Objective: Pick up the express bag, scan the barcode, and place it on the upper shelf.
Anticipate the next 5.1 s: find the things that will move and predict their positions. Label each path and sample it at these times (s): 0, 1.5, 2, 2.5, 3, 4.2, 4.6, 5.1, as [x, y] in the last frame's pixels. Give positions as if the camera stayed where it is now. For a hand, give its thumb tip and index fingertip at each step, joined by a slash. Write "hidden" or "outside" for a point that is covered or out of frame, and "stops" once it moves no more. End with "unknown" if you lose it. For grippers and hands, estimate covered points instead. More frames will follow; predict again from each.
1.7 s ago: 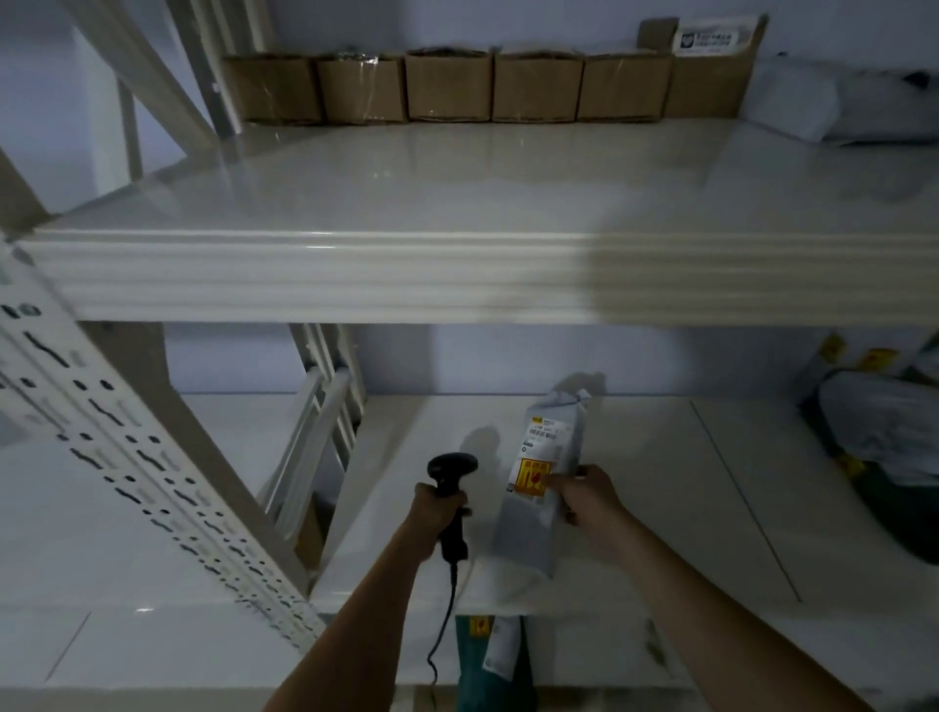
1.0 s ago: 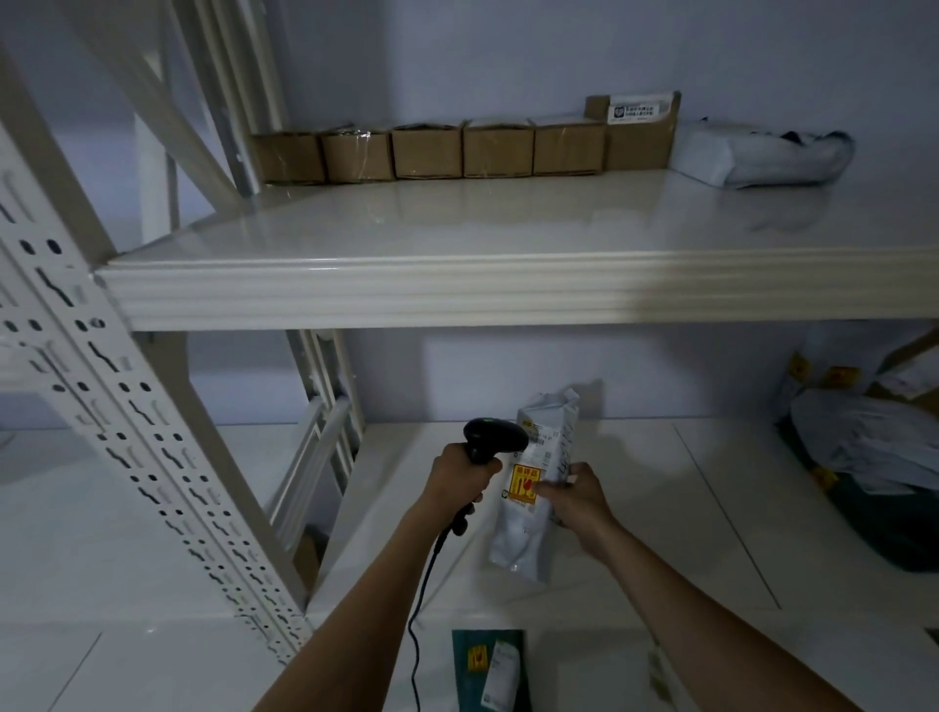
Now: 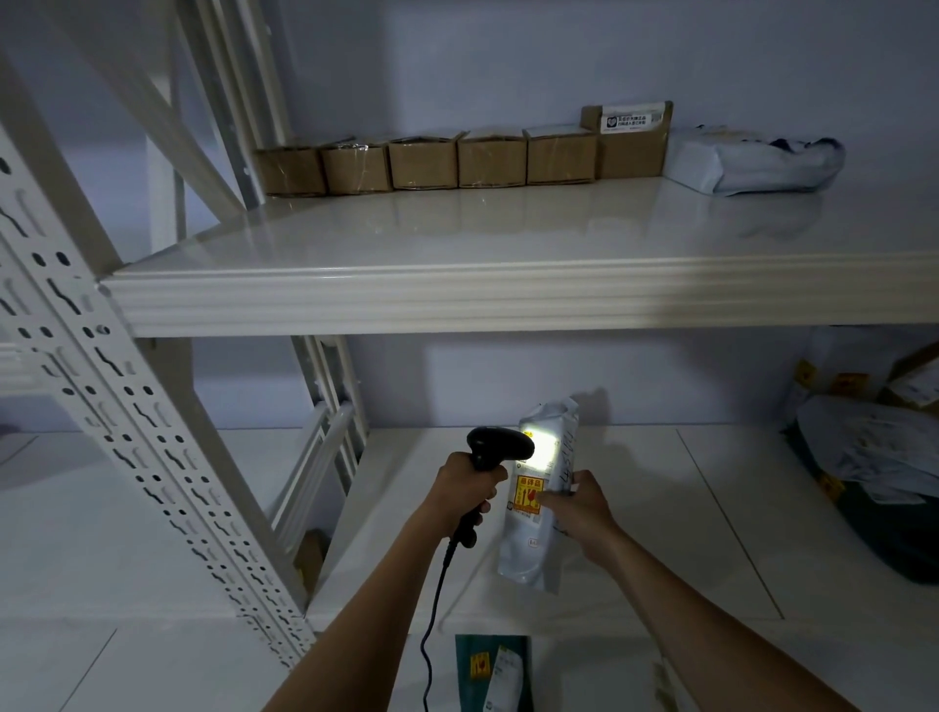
black corded barcode scanner: [481, 479] [428, 538] stops
narrow gray express bag with yellow sticker: [536, 495] [537, 511] [554, 516] [879, 570] outside outside [903, 167] [825, 161]
left hand: [498, 476]/[500, 479] [438, 538]/[423, 542] [465, 498]/[461, 489] [893, 563]/[930, 568] outside outside [927, 131]/[907, 130] [816, 137]/[796, 155]
right hand: [536, 494]/[557, 483] [540, 499]/[536, 502] [560, 499]/[556, 494] outside/[911, 572] outside outside outside [866, 122]/[850, 153]

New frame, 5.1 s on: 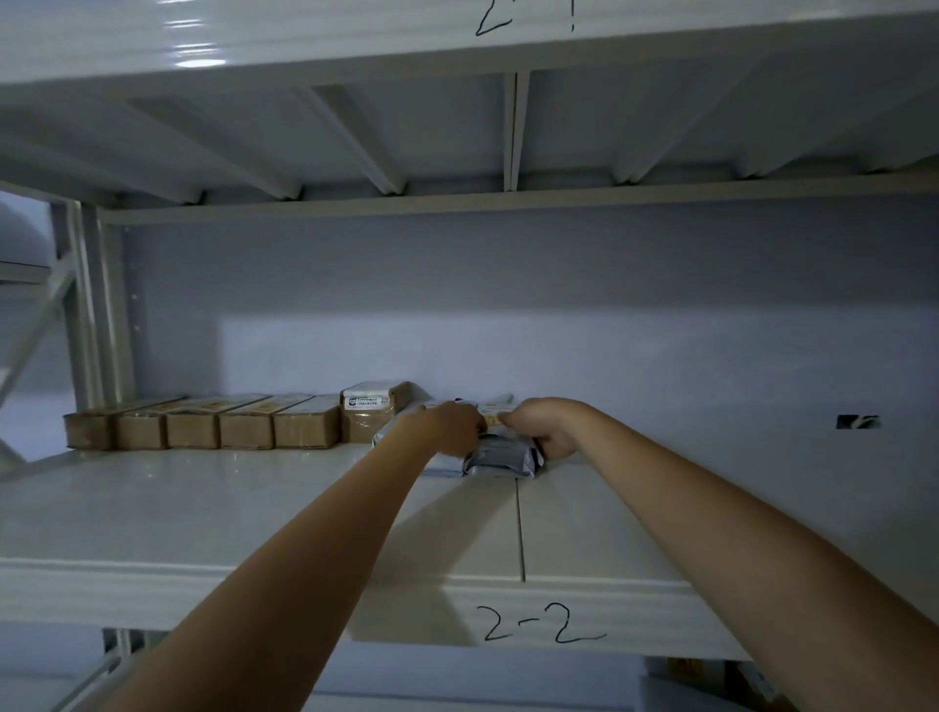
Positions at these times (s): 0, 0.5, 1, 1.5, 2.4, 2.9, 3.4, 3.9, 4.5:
left hand: [463, 430]/[471, 438] [470, 421]/[483, 419] [656, 510]/[683, 511] outside [677, 691]/[689, 705] outside outside/[674, 684] outside outside
right hand: [501, 420]/[497, 441] [517, 409]/[530, 420] [685, 515]/[661, 522] outside [800, 705]/outside outside outside outside outside

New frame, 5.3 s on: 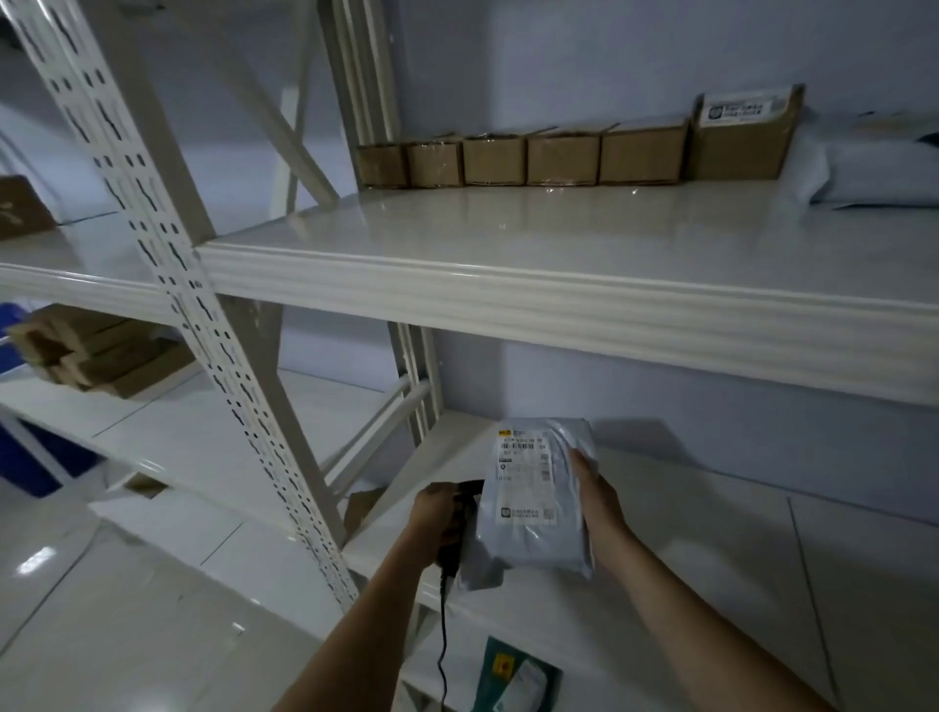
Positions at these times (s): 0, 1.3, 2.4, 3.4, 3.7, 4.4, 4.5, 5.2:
black corded barcode scanner: [458, 523] [470, 480] [499, 478] [473, 500] [466, 532] [473, 518] stops
wide gray express bag with white label: [536, 496] [546, 524] [569, 518] [569, 527] [588, 548] [607, 545] [614, 543] outside
left hand: [457, 491]/[470, 501] [477, 479]/[473, 485] [507, 482]/[506, 488] [476, 514]/[476, 508] [472, 538]/[460, 547] [526, 489]/[527, 480] [573, 488]/[579, 489] [738, 596]/[761, 558]
right hand: [569, 450]/[558, 470] [569, 500]/[578, 519] [583, 498]/[611, 516] [596, 500]/[600, 523] [635, 524]/[634, 557] [660, 507]/[649, 535] [667, 499]/[648, 526] outside

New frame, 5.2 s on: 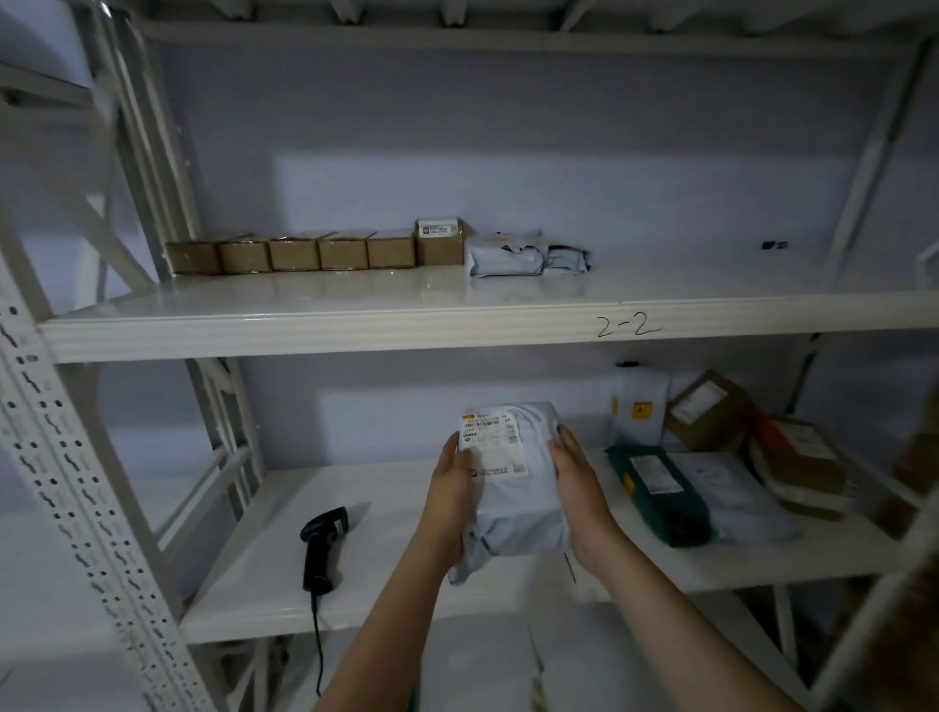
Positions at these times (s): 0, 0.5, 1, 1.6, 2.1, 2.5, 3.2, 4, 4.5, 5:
wide gray express bag with white label: [509, 482] [632, 384] [733, 272] [666, 259] [619, 252] [603, 247] [597, 244] [608, 242] stops
left hand: [467, 447]/[477, 432] [578, 357]/[592, 318] [694, 229]/[683, 198] [634, 229]/[627, 234] [601, 211]/[592, 218] [612, 211]/[580, 218] [608, 239]/[557, 216] [728, 248]/[728, 254] [719, 414]/[716, 417] [683, 430]/[686, 438]
right hand: [550, 436]/[556, 418] [693, 332]/[689, 307] [799, 220]/[778, 209] [693, 223]/[682, 236] [633, 224]/[626, 239] unknown

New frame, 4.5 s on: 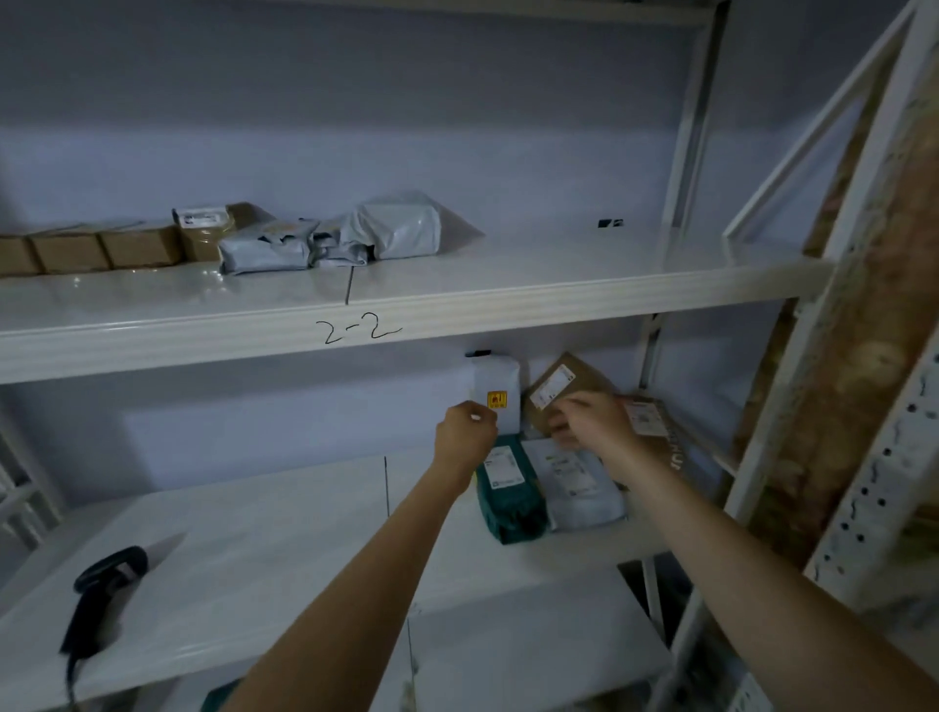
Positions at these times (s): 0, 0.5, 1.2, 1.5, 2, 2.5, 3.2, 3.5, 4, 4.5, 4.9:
black corded barcode scanner: [97, 598] [97, 598] [97, 598] [97, 598] [97, 598] [97, 598] [97, 598] [102, 607] [115, 597] [114, 526] [119, 510]
green express bag with white label: [508, 487] [508, 487] [505, 491] [499, 488] [460, 482] [369, 505] [208, 539] [199, 538] [217, 541] [218, 520] [216, 514]
left hand: [489, 415]/[494, 417] [499, 425]/[502, 433] [496, 457]/[489, 475] [485, 464]/[484, 474] [459, 447]/[456, 453] [355, 471]/[348, 480] [138, 510]/[157, 530] [83, 579]/[61, 598] [94, 586]/[114, 563] [111, 519]/[111, 520] [115, 502]/[118, 508]
right hand: [558, 402]/[548, 412] [567, 409]/[563, 416] [528, 455]/[524, 466] [515, 453]/[516, 463] [469, 444]/[463, 450] [367, 468]/[366, 471] [187, 507]/[195, 509] [175, 505]/[186, 505] [184, 514]/[205, 510] [179, 509]/[213, 495] [177, 505]/[213, 490]

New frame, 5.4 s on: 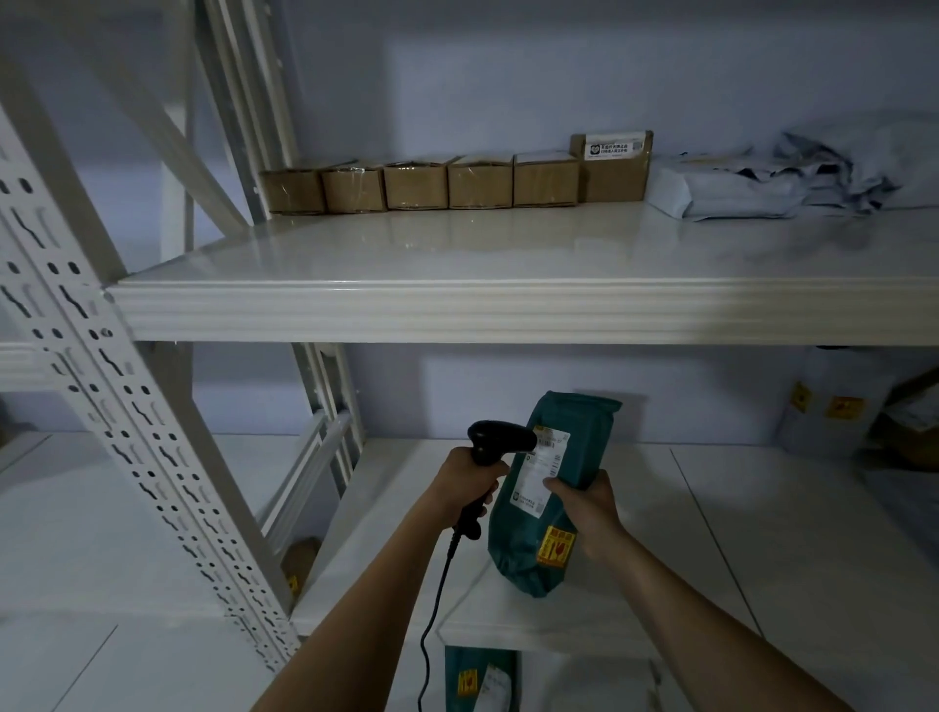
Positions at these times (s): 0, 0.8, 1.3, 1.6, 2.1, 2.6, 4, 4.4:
black corded barcode scanner: [483, 471] [437, 533] [444, 535] [437, 536] [437, 536] hidden hidden hidden
green express bag with white label: [549, 490] [559, 520] [552, 521] [606, 535] outside outside outside outside
left hand: [500, 470]/[503, 474] [450, 532]/[440, 548] [443, 525]/[414, 524] [578, 482]/[585, 484] outside outside outside outside
right hand: [544, 482]/[567, 471] [564, 495]/[572, 497] [565, 486]/[566, 491] [624, 485]/[643, 495] outside outside outside outside

